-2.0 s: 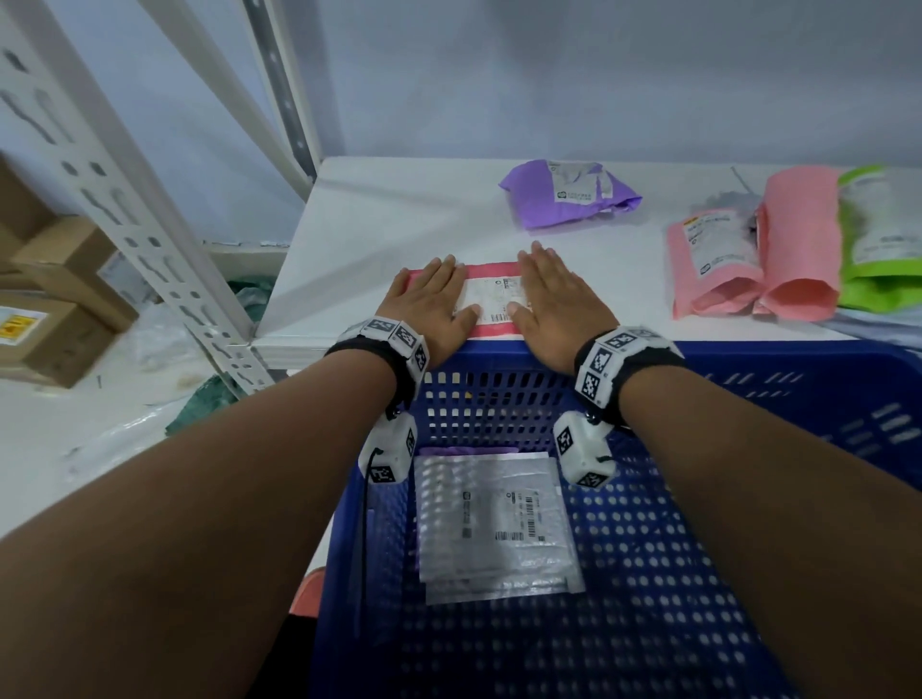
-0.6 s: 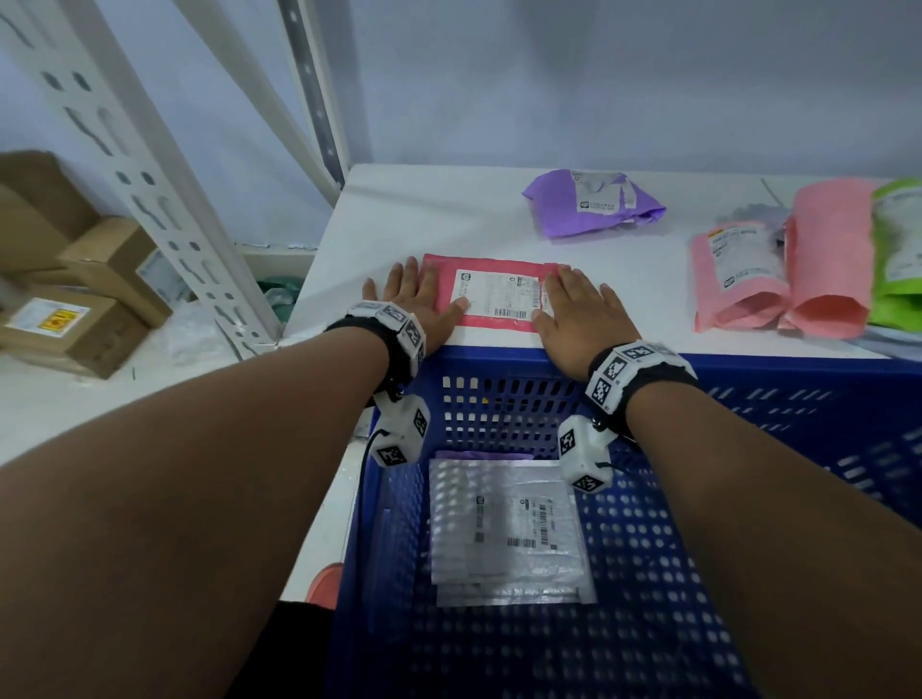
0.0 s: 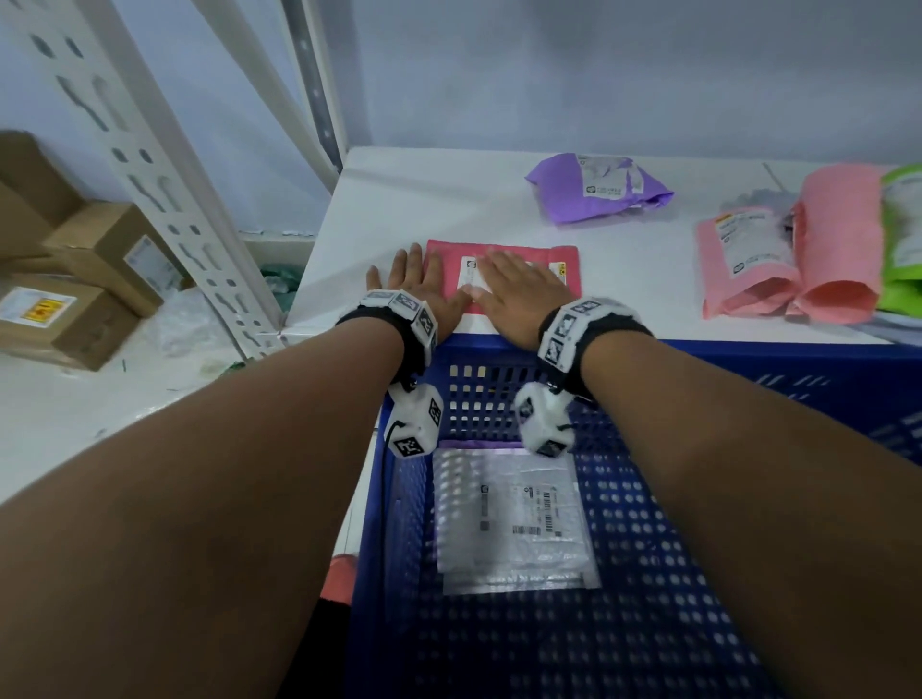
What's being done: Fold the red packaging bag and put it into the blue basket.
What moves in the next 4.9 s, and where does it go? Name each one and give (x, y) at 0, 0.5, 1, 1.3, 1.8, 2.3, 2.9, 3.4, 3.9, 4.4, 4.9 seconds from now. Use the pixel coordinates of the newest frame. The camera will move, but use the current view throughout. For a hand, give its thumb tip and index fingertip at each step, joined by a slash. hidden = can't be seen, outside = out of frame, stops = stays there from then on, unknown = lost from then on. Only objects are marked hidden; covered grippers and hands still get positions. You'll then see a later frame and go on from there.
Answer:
red packaging bag: (501, 277) (496, 280) (486, 275) (502, 283) (488, 283) (501, 283) (503, 284) (491, 280) (500, 275) (483, 271) (497, 279)
left hand: (463, 286)/(433, 251) (465, 289)/(431, 252) (560, 306)/(555, 259) (481, 286)/(449, 250) (477, 289)/(448, 250) (477, 289)/(447, 250) (477, 289)/(447, 252) (457, 285)/(445, 252) (455, 286)/(444, 254) (458, 279)/(422, 232) (448, 284)/(437, 237)
right hand: (476, 286)/(483, 255) (547, 291)/(564, 255) (555, 305)/(561, 256) (549, 293)/(560, 255) (495, 292)/(494, 253) (571, 268)/(581, 242) (554, 284)/(560, 250) (488, 283)/(490, 257) (463, 288)/(456, 263) (560, 284)/(579, 266) (564, 294)/(563, 303)

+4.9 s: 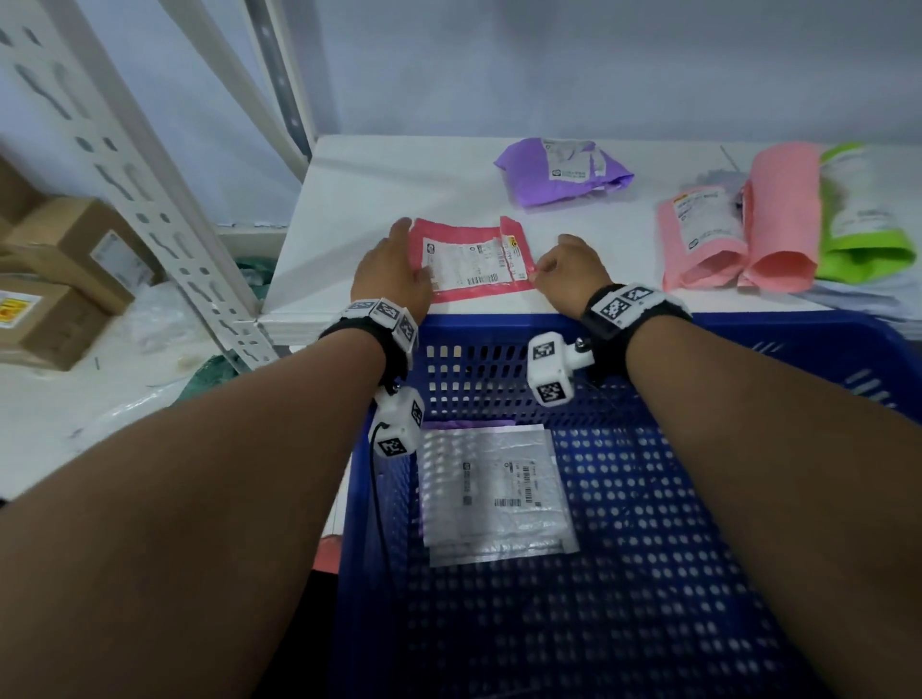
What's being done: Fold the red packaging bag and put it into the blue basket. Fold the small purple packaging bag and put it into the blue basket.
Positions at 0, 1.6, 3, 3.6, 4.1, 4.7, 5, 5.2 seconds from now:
red packaging bag: (470, 261) (491, 463) stops
small purple packaging bag: (560, 170) (560, 170) (560, 170) (560, 170) (560, 170) (562, 178) (554, 211) (534, 237)
left hand: (422, 267)/(410, 222) (446, 438)/(435, 429) (543, 386)/(532, 391) (543, 286)/(511, 268) (533, 299)/(516, 269) (526, 294)/(510, 268) (485, 258)/(479, 259) (475, 231)/(461, 206)
right hand: (535, 274)/(534, 283) (543, 485)/(547, 495) (564, 387)/(561, 383) (568, 301)/(565, 277) (542, 261)/(530, 217) (528, 272)/(536, 213) (539, 300)/(516, 253) (508, 311)/(489, 290)

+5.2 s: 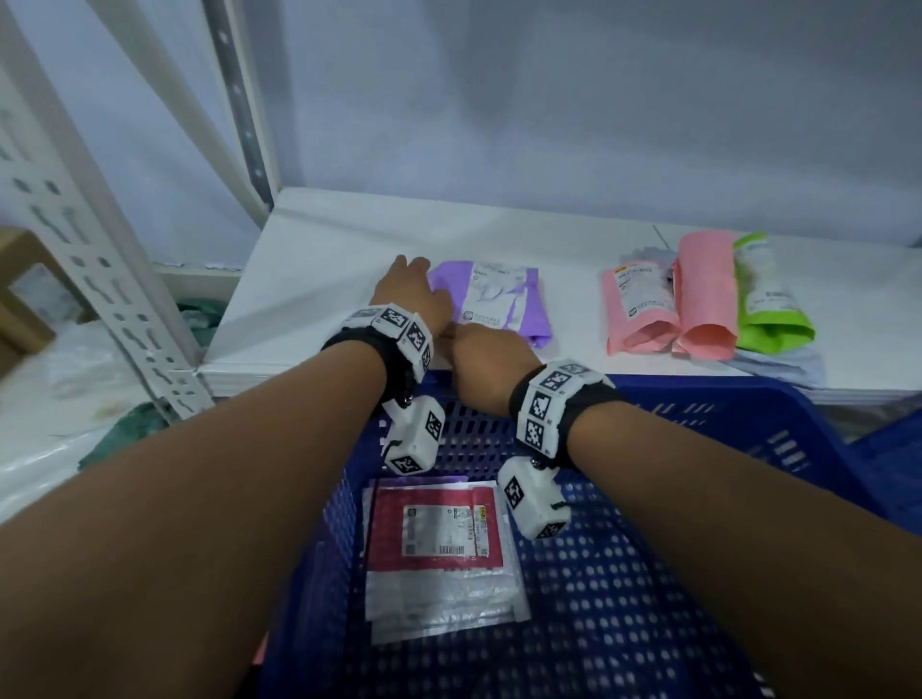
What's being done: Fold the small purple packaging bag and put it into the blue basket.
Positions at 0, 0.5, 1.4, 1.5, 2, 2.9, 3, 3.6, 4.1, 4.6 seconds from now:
small purple packaging bag: (490, 298) (461, 302) (466, 315) (467, 314) (464, 314) (463, 313) (463, 313) (473, 315) (463, 305) (466, 313)
left hand: (433, 290)/(420, 264) (486, 340)/(464, 274) (464, 319)/(436, 272) (463, 319)/(433, 272) (463, 320)/(428, 276) (461, 319)/(439, 281) (461, 320)/(439, 282) (466, 324)/(442, 292) (463, 318)/(445, 284) (465, 324)/(453, 283)
right hand: (463, 369)/(445, 347) (471, 291)/(461, 282) (487, 315)/(499, 290) (488, 316)/(500, 290) (476, 318)/(481, 290) (476, 320)/(478, 288) (476, 320)/(477, 288) (475, 333)/(479, 305) (476, 319)/(482, 289) (488, 309)/(487, 303)

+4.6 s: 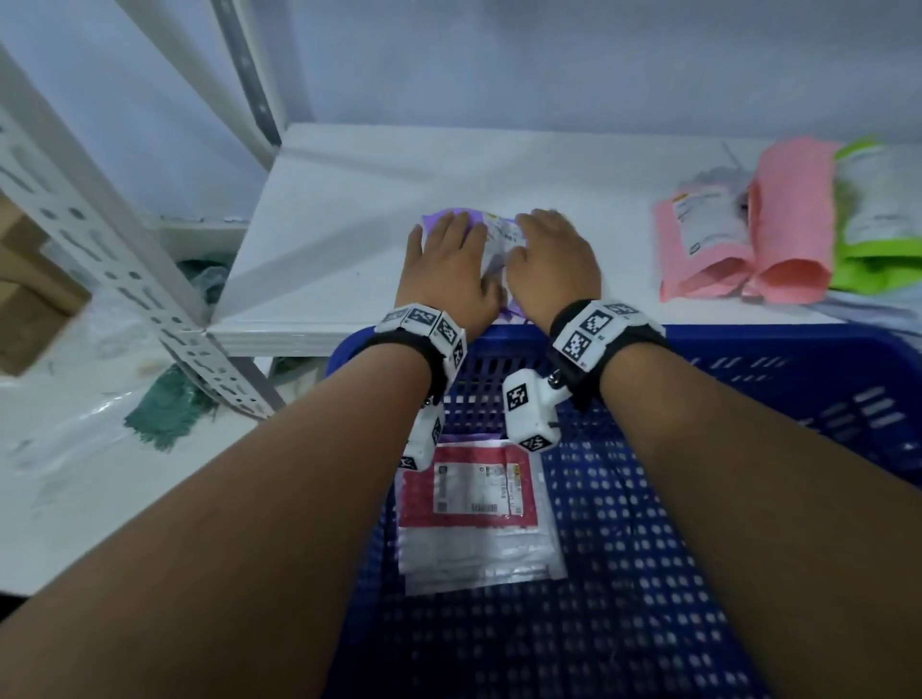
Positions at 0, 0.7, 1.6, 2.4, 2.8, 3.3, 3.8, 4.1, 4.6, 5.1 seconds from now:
left hand: (492, 269)/(478, 222) (493, 265)/(479, 220) (463, 250)/(438, 235) (485, 260)/(476, 227) (496, 251)/(481, 212) (495, 264)/(445, 223) (509, 282)/(465, 232) (502, 282)/(461, 231) (499, 284)/(460, 231) (493, 270)/(439, 228)
right hand: (519, 251)/(518, 244) (499, 248)/(504, 220) (522, 252)/(535, 248) (502, 260)/(519, 213) (514, 251)/(544, 215) (530, 251)/(556, 217) (537, 250)/(578, 215) (499, 250)/(517, 203) (496, 247)/(502, 211) (561, 241)/(594, 226)

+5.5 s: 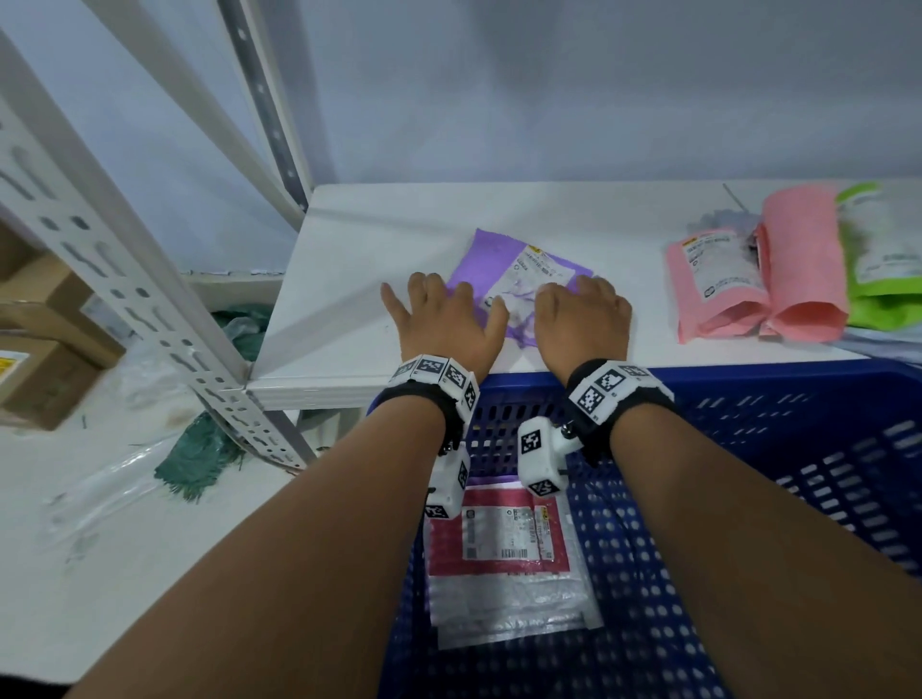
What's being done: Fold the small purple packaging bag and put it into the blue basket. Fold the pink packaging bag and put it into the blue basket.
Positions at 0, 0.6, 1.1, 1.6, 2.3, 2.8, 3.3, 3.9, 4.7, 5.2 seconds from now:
small purple packaging bag: (519, 285) (515, 289) (517, 294) (514, 303) (525, 303) (549, 430) (512, 512) (502, 534) (502, 542) (502, 542)
left hand: (495, 304)/(464, 318) (504, 320)/(487, 311) (487, 324)/(488, 265) (493, 329)/(488, 278) (480, 296)/(463, 318) (512, 472)/(497, 465) (483, 530)/(464, 513) (471, 491)/(466, 488) (692, 365)/(717, 380) (663, 336)/(674, 350)
right hand: (548, 291)/(549, 308) (538, 301)/(548, 265) (548, 309)/(563, 271) (530, 306)/(537, 265) (594, 296)/(596, 309) (623, 443)/(625, 442) (572, 519)/(587, 531) (551, 510)/(566, 525) (744, 362)/(727, 337) (704, 321)/(707, 287)

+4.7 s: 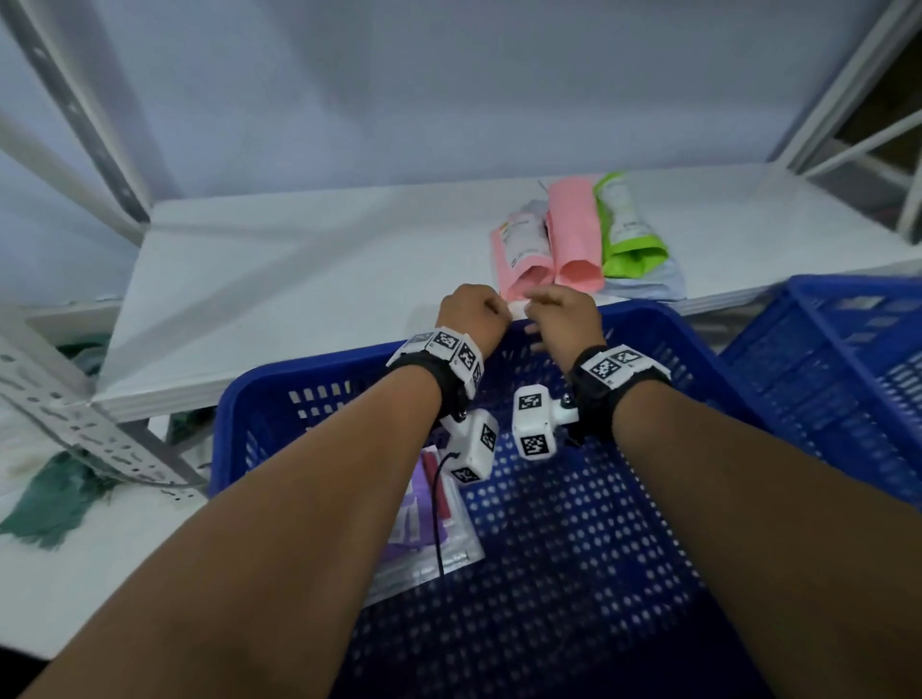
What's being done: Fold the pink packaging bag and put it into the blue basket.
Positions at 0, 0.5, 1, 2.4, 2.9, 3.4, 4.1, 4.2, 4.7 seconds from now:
pink packaging bag with white label: (521, 255) (520, 253) (404, 269) (370, 299) (371, 308) (376, 307) stops
left hand: (496, 320)/(511, 327) (476, 302)/(486, 311) (355, 292)/(366, 283) (355, 294)/(346, 268) (352, 305)/(338, 275) stops
right hand: (533, 312)/(518, 295) (505, 285)/(508, 260) (404, 270)/(398, 268) (371, 293)/(379, 271) (378, 300)/(390, 271) (383, 287)/(403, 269) (415, 288)/(435, 251) (380, 281)/(395, 256) (363, 281)/(378, 254)

